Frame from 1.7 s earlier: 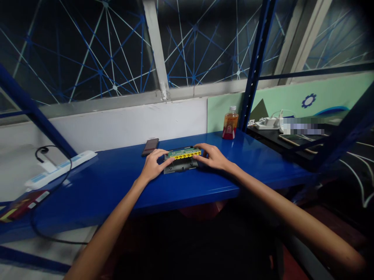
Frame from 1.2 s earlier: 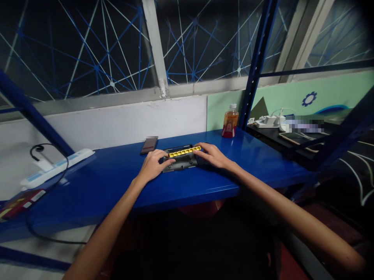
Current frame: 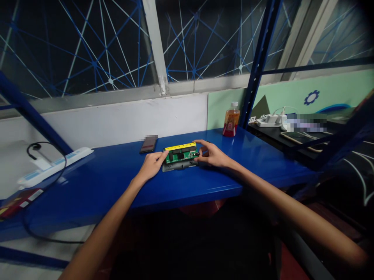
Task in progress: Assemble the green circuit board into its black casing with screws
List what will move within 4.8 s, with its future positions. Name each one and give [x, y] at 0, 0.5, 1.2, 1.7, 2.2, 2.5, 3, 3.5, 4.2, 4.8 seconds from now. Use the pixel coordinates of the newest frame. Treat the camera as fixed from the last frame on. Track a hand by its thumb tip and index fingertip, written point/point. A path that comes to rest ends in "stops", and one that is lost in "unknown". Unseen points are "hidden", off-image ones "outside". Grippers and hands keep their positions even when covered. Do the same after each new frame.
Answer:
left hand: [168, 152]/[161, 165] [168, 153]/[163, 165] [175, 166]/[174, 160] [173, 164]/[170, 147] [174, 165]/[171, 147] [171, 162]/[170, 147] [170, 158]/[171, 151] [171, 157]/[171, 152] [169, 155]/[163, 166] [172, 169]/[161, 173]
right hand: [196, 160]/[192, 143] [196, 162]/[192, 143] [197, 162]/[193, 144] [196, 162]/[192, 143] [196, 161]/[192, 144] [195, 158]/[192, 145] [195, 152]/[194, 154] [196, 149]/[197, 157] [194, 153]/[201, 161] [192, 156]/[202, 165]

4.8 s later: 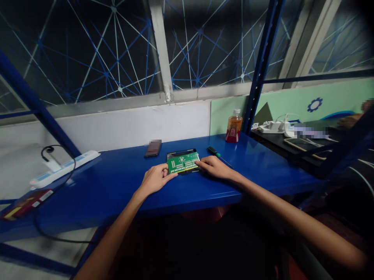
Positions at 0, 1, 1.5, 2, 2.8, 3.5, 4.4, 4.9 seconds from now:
green and black screwdriver: [217, 154] [217, 154] [217, 154] [217, 154] [217, 154] [219, 144] [217, 139] [204, 135]
left hand: [176, 173]/[165, 177] [176, 171]/[165, 180] [175, 173]/[175, 168] [174, 174]/[176, 170] [178, 155]/[179, 146] [179, 158]/[179, 153] [183, 155]/[183, 154] [192, 164]/[191, 158]
right hand: [196, 161]/[206, 171] [194, 169]/[209, 173] [197, 169]/[195, 164] [198, 171]/[195, 167] [211, 135]/[214, 137] [210, 138]/[215, 143] [209, 131]/[210, 135] [195, 128]/[198, 135]

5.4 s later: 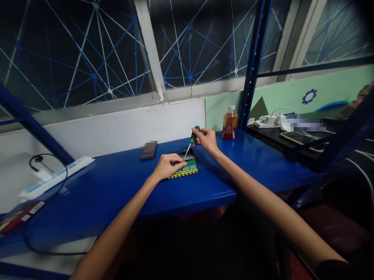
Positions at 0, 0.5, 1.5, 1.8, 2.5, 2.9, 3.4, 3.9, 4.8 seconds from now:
green and black screwdriver: [192, 141] [192, 139] [191, 139] [190, 138] [177, 145] stops
right hand: [193, 128]/[195, 134] [194, 127]/[195, 131] [194, 128]/[194, 129] [193, 128]/[194, 129] [178, 139]/[178, 135] [178, 142]/[177, 135] [176, 145]/[175, 137] [174, 151]/[175, 134] [176, 150]/[175, 134]

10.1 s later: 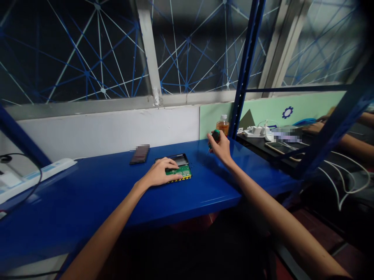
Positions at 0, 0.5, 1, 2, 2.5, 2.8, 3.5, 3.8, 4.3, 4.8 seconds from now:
green and black screwdriver: [214, 141] [210, 143] [194, 135] [183, 141] [187, 140] [186, 140] [187, 139] [185, 141] [184, 143] [182, 144]
left hand: [181, 177]/[180, 169] [181, 176]/[180, 170] [177, 165]/[179, 163] [178, 166]/[177, 167] [177, 165]/[178, 167] [177, 164]/[177, 167] [175, 160]/[178, 163] [177, 161]/[180, 167] [177, 163]/[179, 167] [179, 169]/[180, 170]
right hand: [208, 135]/[210, 134] [203, 139]/[205, 137] [191, 124]/[192, 125] [179, 133]/[180, 133] [182, 131]/[184, 130] [181, 133]/[183, 130] [180, 135]/[183, 132] [179, 137]/[181, 134] [176, 140]/[179, 137] [175, 143]/[177, 140]

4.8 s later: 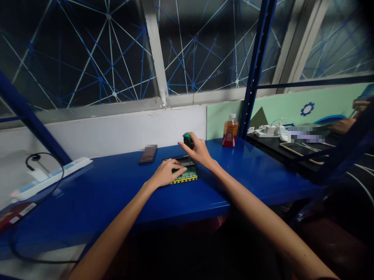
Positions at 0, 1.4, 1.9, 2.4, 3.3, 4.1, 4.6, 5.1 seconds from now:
left hand: [186, 170]/[186, 171] [192, 162]/[195, 162] [192, 159]/[192, 159] stops

